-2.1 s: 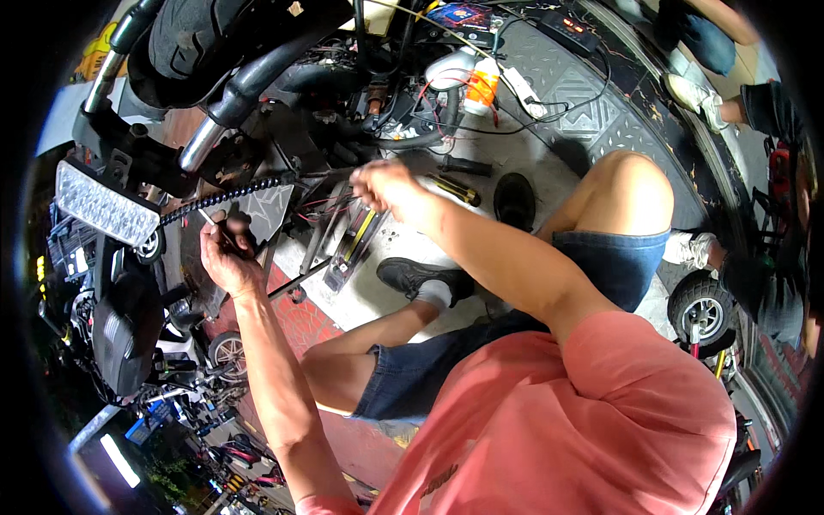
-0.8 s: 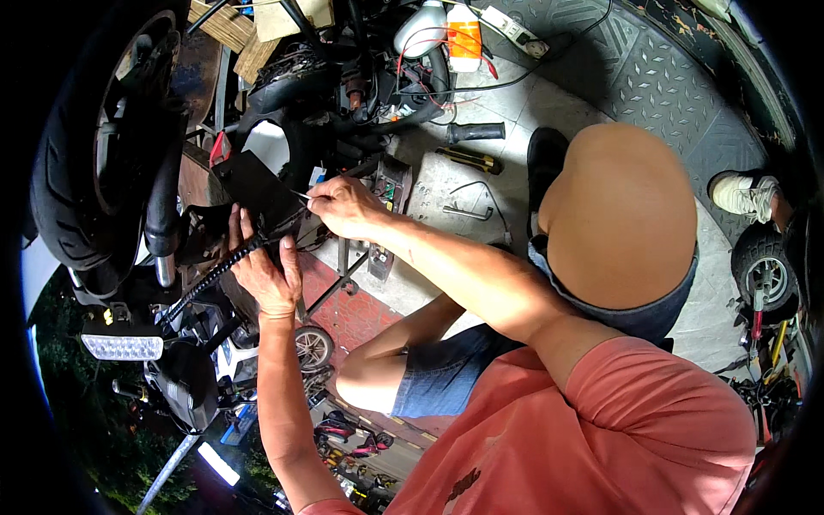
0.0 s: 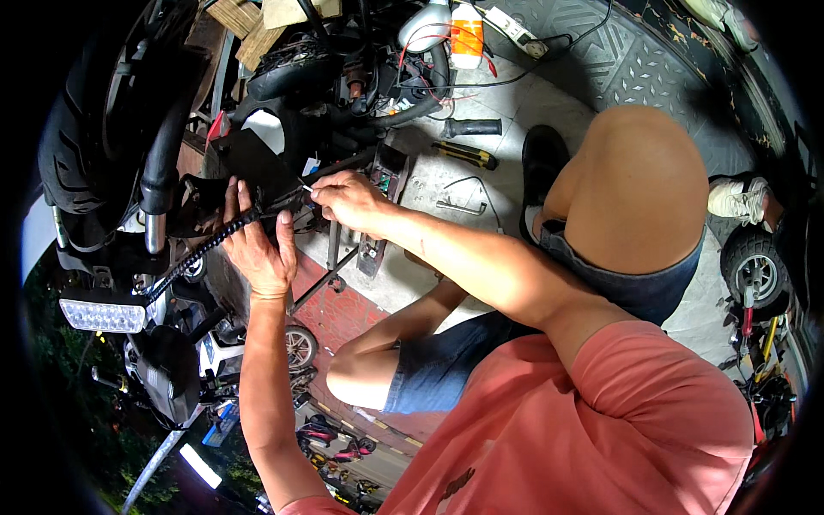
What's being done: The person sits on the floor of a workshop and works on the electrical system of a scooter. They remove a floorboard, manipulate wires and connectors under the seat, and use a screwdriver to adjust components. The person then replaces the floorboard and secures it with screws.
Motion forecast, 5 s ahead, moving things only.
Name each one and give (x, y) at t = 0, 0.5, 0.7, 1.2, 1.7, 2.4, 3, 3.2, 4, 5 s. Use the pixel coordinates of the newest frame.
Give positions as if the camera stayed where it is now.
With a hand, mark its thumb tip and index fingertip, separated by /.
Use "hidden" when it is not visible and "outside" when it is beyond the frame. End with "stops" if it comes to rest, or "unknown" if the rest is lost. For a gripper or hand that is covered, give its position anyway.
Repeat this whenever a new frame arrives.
white cigarette: (308, 188) (307, 185) (315, 171) (305, 181) (368, 27) hidden hidden hidden hidden (395, 108)
left hand: (284, 210)/(241, 180) (288, 209)/(246, 177) (285, 209)/(245, 179) (285, 199)/(248, 174) (293, 210)/(244, 181) (295, 210)/(249, 182) (288, 206)/(248, 180) (288, 202)/(249, 178) (249, 256)/(232, 249) (277, 260)/(243, 250)
right hand: (312, 195)/(309, 203) (315, 191)/(317, 190) (324, 185)/(322, 187) (315, 191)/(308, 183) (361, 41)/(366, 52) (298, 11)/(313, 3) (408, 164)/(422, 169) (474, 224)/(486, 218) (441, 145)/(447, 155) (403, 122)/(412, 96)

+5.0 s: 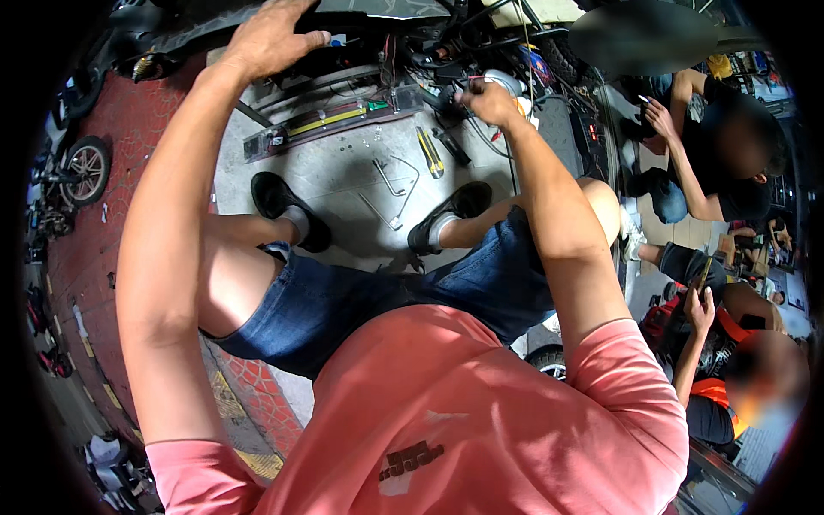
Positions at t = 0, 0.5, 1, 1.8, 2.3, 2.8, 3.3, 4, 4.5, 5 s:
white cigarette: (460, 86) hidden hidden hidden (775, 364) hidden hidden hidden hidden hidden
left hand: (321, 33)/outside (302, 29)/(295, 0) outside (231, 52)/(239, 67) (491, 32)/(471, 45) (598, 76)/(600, 81) (679, 63)/(684, 73) (666, 22)/(677, 36) (687, 9)/(686, 16) (724, 32)/(722, 40)
right hand: (457, 96)/(469, 94) (426, 127)/(437, 114) (405, 126)/(415, 83) (648, 141)/(633, 147) (776, 363)/(773, 363) unknown

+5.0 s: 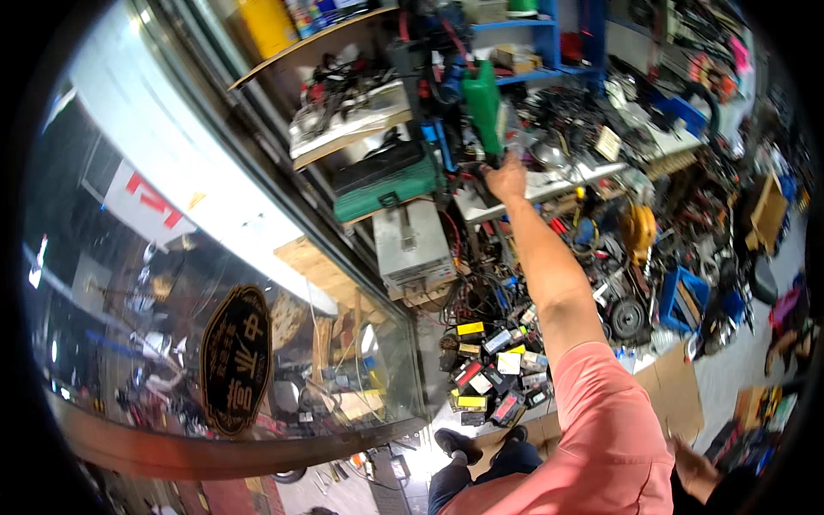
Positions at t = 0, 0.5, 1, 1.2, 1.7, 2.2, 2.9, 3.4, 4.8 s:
dark cordless drill: (484, 183) (477, 181) (495, 170) (492, 156) (556, 247) hidden hidden (447, 487) (349, 505)
left hand: (358, 451)/(363, 455) (377, 490)/(385, 492) outside outside outside outside outside outside outside
right hand: (483, 166)/(507, 157) (477, 156)/(481, 145) (502, 132)/(508, 135) (498, 108)/(503, 111) (514, 282)/(514, 278) (519, 403)/(519, 399) (539, 426)/(537, 419) (483, 466)/(480, 457) (366, 514)/(371, 508)

